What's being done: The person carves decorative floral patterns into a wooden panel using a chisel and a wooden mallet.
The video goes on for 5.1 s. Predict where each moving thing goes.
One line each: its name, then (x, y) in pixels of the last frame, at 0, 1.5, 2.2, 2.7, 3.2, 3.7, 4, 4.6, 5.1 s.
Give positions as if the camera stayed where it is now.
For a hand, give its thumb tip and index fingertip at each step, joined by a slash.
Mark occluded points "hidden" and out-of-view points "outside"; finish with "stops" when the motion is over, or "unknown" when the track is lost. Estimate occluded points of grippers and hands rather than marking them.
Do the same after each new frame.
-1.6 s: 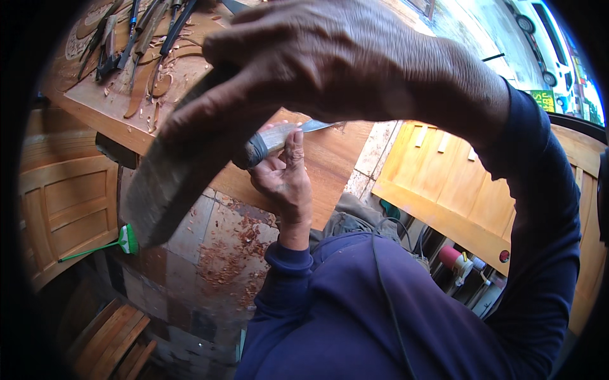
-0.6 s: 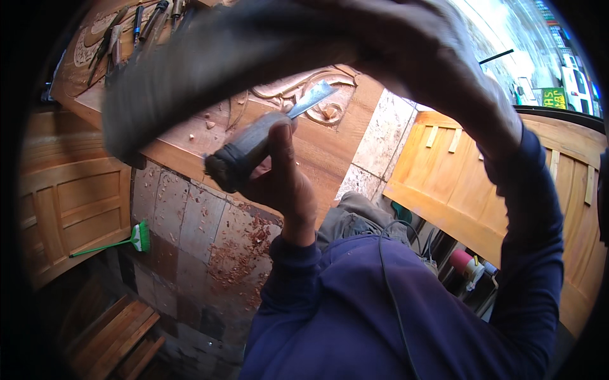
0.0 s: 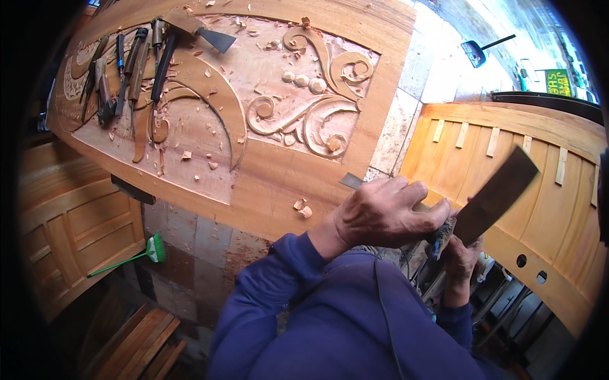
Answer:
dark wooden block mallet: (490, 201) (402, 305) (377, 307) (400, 312) (376, 292) (428, 259) (448, 256) (408, 241) (393, 259)
wide gouge chisel with wrapped wooden handle: (395, 204) (357, 204) (340, 207) (361, 210) (324, 207) (361, 188) (361, 190) (361, 191) (354, 193)
left hand: (424, 219)/(443, 208) (389, 228)/(365, 216) (362, 245)/(345, 226) (389, 236)/(368, 224) (361, 235)/(338, 221) (385, 229)/(393, 200) (380, 231)/(392, 200) (374, 225)/(388, 203) (365, 230)/(381, 210)
right hand: (451, 239)/(469, 206) (382, 260)/(423, 265) (353, 266)/(389, 273) (363, 276)/(387, 277) (361, 264)/(385, 258) (380, 255)/(405, 252) (405, 250)/(426, 245) (362, 248)/(387, 243) (347, 250)/(372, 252)

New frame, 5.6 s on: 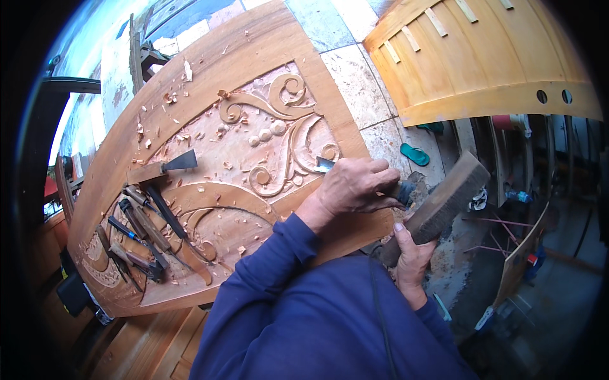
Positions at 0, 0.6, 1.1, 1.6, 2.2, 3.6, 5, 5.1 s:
dark wooden block mallet: (436, 209) (346, 83) (282, 71) stops
wide gouge chisel with wrapped wooden handle: (366, 180) (316, 249) (325, 232) (393, 170) (398, 148) (365, 181) (337, 188) (342, 191)
left hand: (392, 201)/(396, 177) (351, 265)/(341, 240) (349, 213)/(341, 193) (395, 165)/(395, 144) (410, 180)/(392, 175) (371, 157)/(372, 173) (357, 169)/(345, 185) (367, 185)/(352, 193)
right hand: (390, 227)/(414, 207) (350, 131)/(377, 76) (328, 154)/(321, 123) (429, 191)/(408, 164) (421, 172)/(397, 136) (386, 187)/(370, 177) (382, 193)/(366, 194) (381, 199)/(373, 193)

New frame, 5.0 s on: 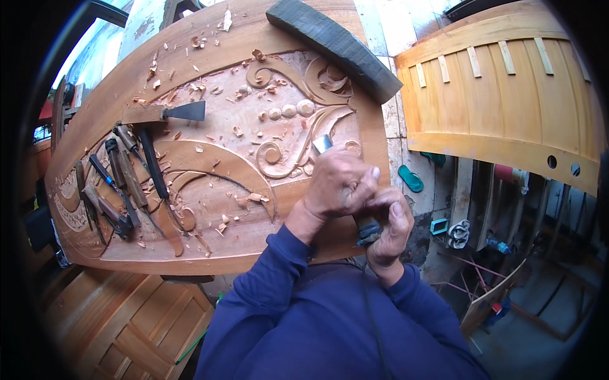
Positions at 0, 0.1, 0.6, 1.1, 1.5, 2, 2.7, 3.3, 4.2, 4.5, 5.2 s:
wide gouge chisel with wrapped wooden handle: (347, 190) (351, 194) (390, 209) (371, 218) (396, 106) (311, 72) (304, 81) (298, 89) (278, 112) (276, 109) (326, 76)
left hand: (374, 175)/(356, 189) (379, 195)/(361, 199) (361, 208)/(369, 180) (400, 226)/(399, 194) (335, 172)/(322, 146) (266, 32)/(294, 19) (287, 27)/(292, 41) (260, 31)/(275, 37) (231, 73)/(241, 87) (227, 67)/(240, 71) (175, 99)/(201, 87)
right hand: (394, 207)/(375, 204) (390, 212)/(381, 205) (399, 224)/(396, 206) (407, 220)/(394, 213) (459, 80)/(398, 49) (327, 27)/(311, 14) (307, 34)/(300, 26) (294, 38)/(286, 36) (253, 71)/(245, 73) (260, 65)/(250, 70) (319, 28)/(284, 32)

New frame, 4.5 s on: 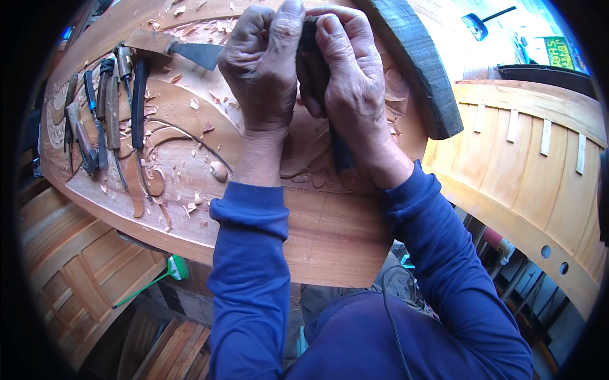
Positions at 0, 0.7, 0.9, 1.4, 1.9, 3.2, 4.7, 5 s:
dark wooden block mallet: (419, 62) (419, 62) (419, 62) (419, 62) (374, 21) outside stops
wide gouge chisel with wrapped wooden handle: (319, 90) (398, 79) (444, 119) (443, 201) (436, 203) (434, 89) (422, 90) (424, 91)
left hand: (279, 10)/(293, 24) (193, 27)/(234, 27) (197, 23)/(227, 19) (271, 13)/outside (371, 46)/(395, 10) (479, 62)/(478, 69) (466, 58)/(473, 64) (470, 56)/(477, 61)
right hand: (325, 25)/(308, 26) (417, 21)/(375, 3) (479, 73)/(437, 41) (488, 213)/(499, 176) (493, 189)/(490, 168) (478, 73)/(479, 68) stops

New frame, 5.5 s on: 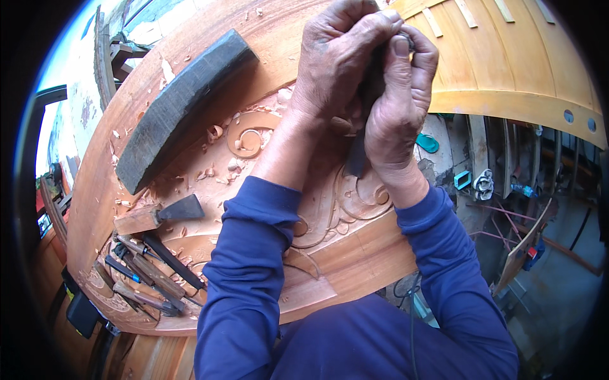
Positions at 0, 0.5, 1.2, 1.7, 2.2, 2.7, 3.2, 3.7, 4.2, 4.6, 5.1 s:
wide gouge chisel with wrapped wooden handle: (366, 104) (356, 106) (362, 99) (335, 134) (328, 145) (318, 143) (363, 119) (465, 173) (439, 255) (463, 229) (452, 280)
left hand: (382, 18)/(388, 25) (369, 19)/(367, 28) (255, 18)/(318, 5) (309, 38)/(318, 31) (287, 52)/(293, 58) (279, 57)/(287, 62) (245, 37)/(276, 42) (243, 31)/(290, 33) (235, 40)/(278, 35) (247, 37)/(274, 37) (414, 291)/(408, 288)
right hand: (401, 50)/(390, 29) (390, 53)/(378, 37) (380, 41)/(367, 28) (332, 65)/(323, 44) (313, 76)/(303, 56) (304, 91)/(294, 77) (361, 48)/(335, 44) (467, 164)/(461, 114) (442, 275)/(432, 250) (458, 241)/(455, 218) (455, 296)/(446, 271)

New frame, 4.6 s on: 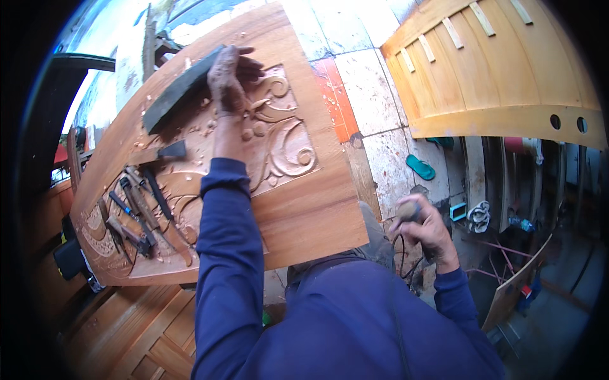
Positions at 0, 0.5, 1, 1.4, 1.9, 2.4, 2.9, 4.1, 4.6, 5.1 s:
dark wooden block mallet: (184, 90) (184, 90) (184, 90) (184, 90) (184, 90) (184, 90) (178, 99) (145, 80) (178, 226) (203, 194)
wide gouge chisel with wrapped wooden handle: (407, 217) (394, 272) (466, 231) (583, 143) (445, 242) (323, 202) (272, 223) (252, 177) (254, 171) (255, 165)
left hand: (229, 50)/(249, 51) (328, 250)/(326, 251) (448, 379)/(474, 364) outside (416, 263)/(431, 232) (340, 204)/(315, 187) (259, 233)/(243, 229) (243, 177)/(232, 191) (250, 168)/(237, 185) (252, 161)/(236, 178)
right hand: (401, 229)/(399, 205) (398, 293)/(387, 259) (518, 221)/(516, 185) unknown

